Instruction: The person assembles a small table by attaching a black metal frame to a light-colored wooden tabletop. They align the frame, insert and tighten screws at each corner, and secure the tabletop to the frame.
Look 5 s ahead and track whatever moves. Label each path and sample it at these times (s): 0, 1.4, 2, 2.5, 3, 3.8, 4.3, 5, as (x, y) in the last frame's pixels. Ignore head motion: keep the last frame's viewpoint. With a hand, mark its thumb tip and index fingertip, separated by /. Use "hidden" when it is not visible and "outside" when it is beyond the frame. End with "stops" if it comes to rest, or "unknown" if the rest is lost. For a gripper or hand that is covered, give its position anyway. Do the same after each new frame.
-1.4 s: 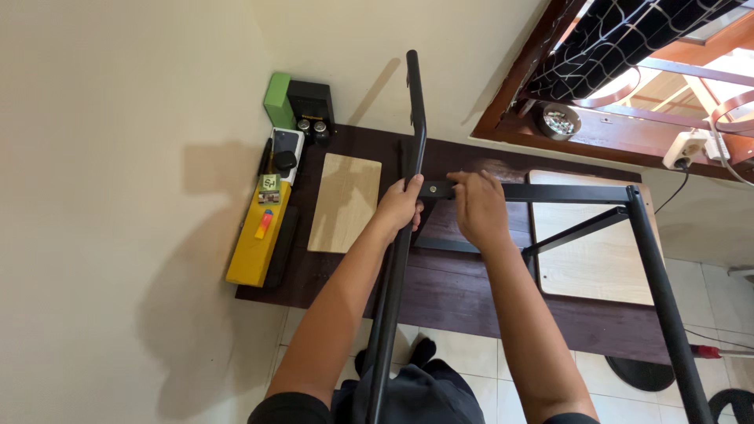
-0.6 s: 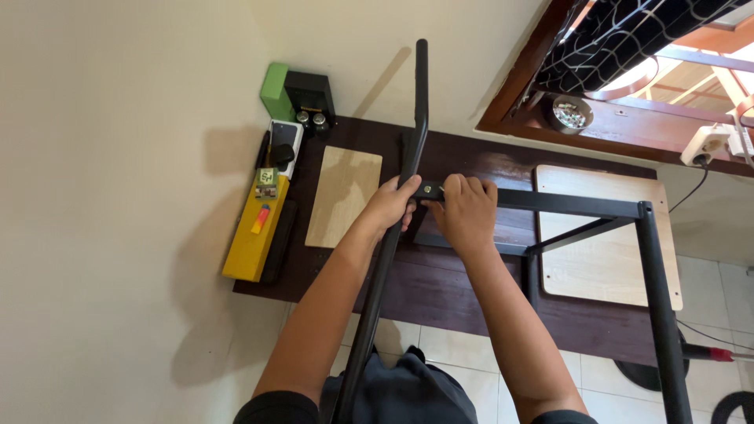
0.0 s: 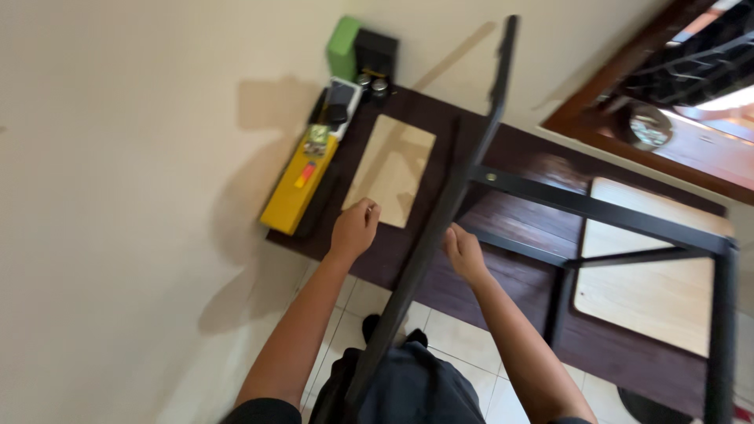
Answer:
black metal frame: (589, 208) (589, 208) (552, 187) (540, 195) (536, 198) stops
small hex key: hidden hidden hidden outside (745, 260) outside hidden hidden
small metal screw: hidden hidden hidden hidden hidden outside (747, 237) (736, 238)
left hand: (378, 208)/(375, 210) (601, 294)/(595, 284) (684, 262)/(709, 223) (690, 254)/(699, 236) (678, 247)/(702, 235) (682, 246)/(711, 236) (682, 244)/(711, 238) (675, 246)/(702, 239)
right hand: (447, 229)/(445, 237) (529, 327)/(522, 312) outside (726, 250)/(743, 258) (695, 258)/(729, 269) outside outside (740, 242)/(739, 235)

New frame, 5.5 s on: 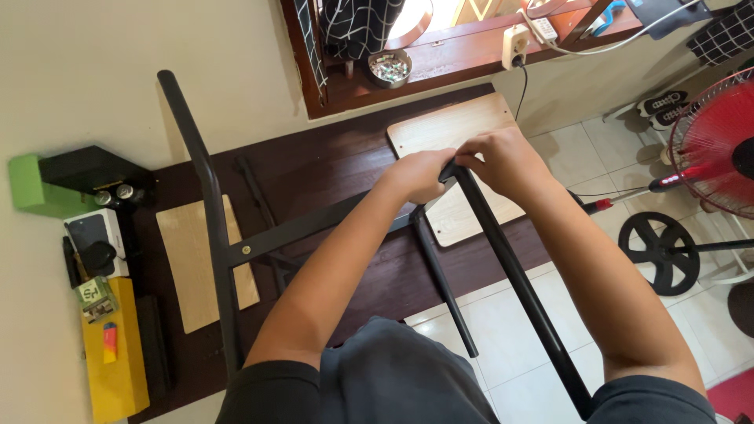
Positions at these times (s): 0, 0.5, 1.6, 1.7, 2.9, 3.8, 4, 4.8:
black metal frame: (336, 213) (339, 205) (343, 197) (344, 196) (338, 207) (330, 212) stops
left hand: (438, 186)/(453, 165) (435, 180)/(455, 168) (442, 180)/(439, 183) (442, 179)/(441, 181) (469, 144)/(464, 173) (452, 157)/(453, 176) (452, 151)/(454, 172) (460, 150)/(458, 156)
right hand: (458, 160)/(460, 156) (464, 158)/(465, 152) (458, 150)/(461, 145) (462, 150)/(466, 145) (469, 176)/(469, 162) (462, 178)/(461, 163) (465, 177)/(460, 165) (469, 172)/(464, 156)

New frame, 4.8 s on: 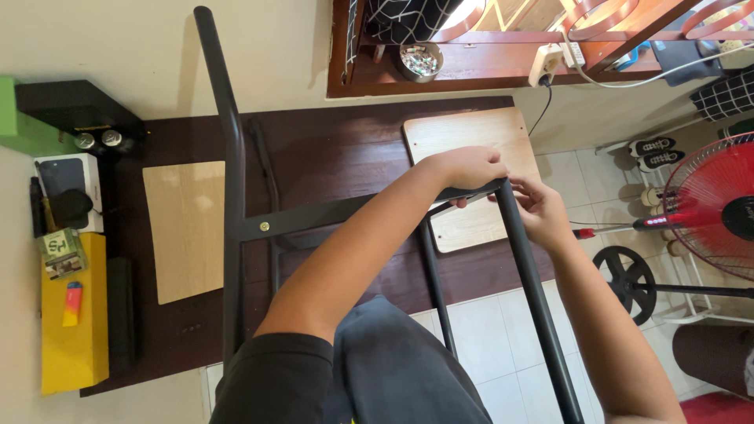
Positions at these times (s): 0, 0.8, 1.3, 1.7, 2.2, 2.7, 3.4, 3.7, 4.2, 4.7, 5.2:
black metal frame: (351, 210) (342, 211) (338, 220) (335, 217) (333, 218) (325, 217) stops
left hand: (501, 173)/(494, 177) (504, 174)/(491, 189) (489, 174)/(476, 195) (492, 175)/(478, 197) (488, 176)/(479, 197) (494, 169)/(475, 197) (492, 165)/(462, 202) (491, 164)/(466, 202) stops
right hand: (502, 195)/(499, 177) (509, 184)/(504, 180) (501, 189)/(503, 177) (502, 187)/(503, 180) (504, 187)/(503, 179) (505, 190)/(501, 176) (498, 189)/(508, 183) (527, 181)/(523, 173) (517, 170)/(506, 162) (510, 180)/(507, 177) (509, 195)/(498, 181)

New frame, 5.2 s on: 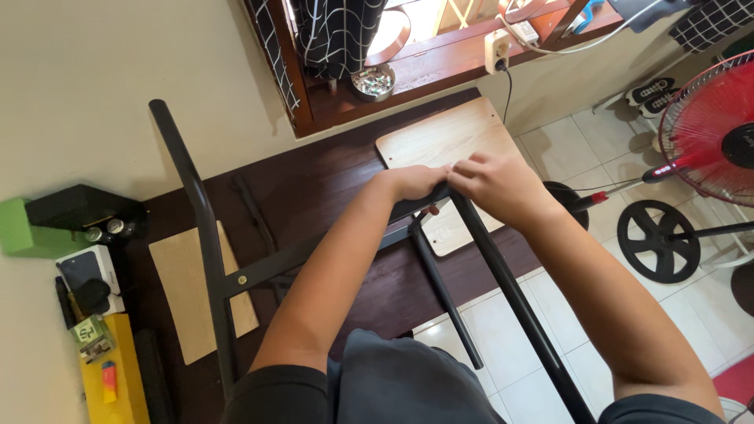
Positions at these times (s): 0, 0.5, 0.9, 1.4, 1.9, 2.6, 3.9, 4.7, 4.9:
black metal frame: (312, 249) (312, 247) (311, 246) (311, 247) (311, 247) (310, 248) (309, 247) (332, 234) (333, 233)
small hex key: hidden hidden (457, 178) (444, 184) (443, 166) (461, 181) (447, 160) (454, 188) (440, 184)
left hand: (450, 165)/(444, 195) (452, 163)/(449, 190) (457, 166)/(447, 196) (441, 187)/(447, 194) (439, 173)/(439, 189) (441, 187)/(440, 199) (438, 197)/(440, 188) (435, 215)/(425, 188) (436, 215)/(427, 188)
right hand: (467, 185)/(453, 175) (454, 179)/(455, 175) (492, 191)/(453, 173) (442, 194)/(448, 185) (444, 170)/(444, 156) (463, 185)/(467, 177) (444, 159)/(445, 154) (461, 208)/(456, 197) (451, 199)/(442, 192)

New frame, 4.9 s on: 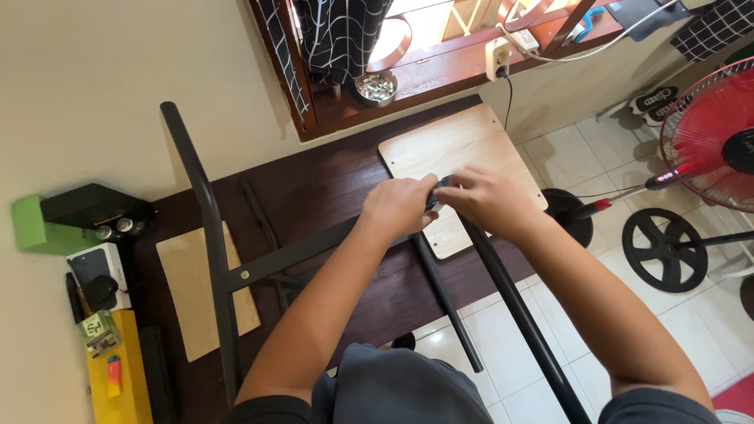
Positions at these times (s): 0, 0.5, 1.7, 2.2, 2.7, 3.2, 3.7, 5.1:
small hex key: (439, 187) (448, 165) (437, 172) (461, 177) (452, 188) (438, 172) (457, 174) (457, 182)
left hand: (436, 218)/(427, 192) (436, 212)/(424, 192) (426, 208)/(420, 196) (426, 208)/(421, 198) (429, 209)/(419, 197) (430, 217)/(414, 208) stops
right hand: (449, 202)/(441, 195) (440, 162)/(440, 157) (440, 173)/(434, 162) (469, 177)/(469, 174) (457, 210)/(445, 198) (433, 175)/(428, 165) (454, 160)/(459, 161) (447, 188)/(468, 199)

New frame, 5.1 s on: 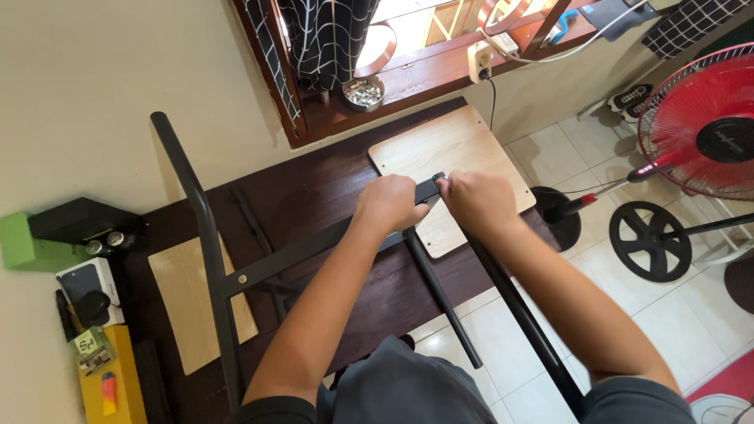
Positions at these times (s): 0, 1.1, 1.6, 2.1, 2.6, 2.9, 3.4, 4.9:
black metal frame: (329, 238) (332, 234) (332, 234) (330, 236) (325, 240) (327, 240) (329, 237) (354, 237)
small hex key: (445, 178) (444, 176) (434, 194) (430, 194) (425, 183) (421, 176) (472, 170) (513, 248)
left hand: (422, 209)/(406, 205) (420, 208)/(408, 205) (422, 209)/(408, 205) (426, 210)/(409, 205) (418, 211)/(403, 210) (419, 213)/(404, 207) (416, 213)/(402, 205) outside
right hand: (436, 184)/(457, 194) (459, 193)/(457, 179) (437, 201)/(446, 181) (421, 183)/(444, 178) (415, 176)/(442, 180) (428, 185)/(433, 179) (467, 174)/(465, 182) (487, 272)/(501, 260)

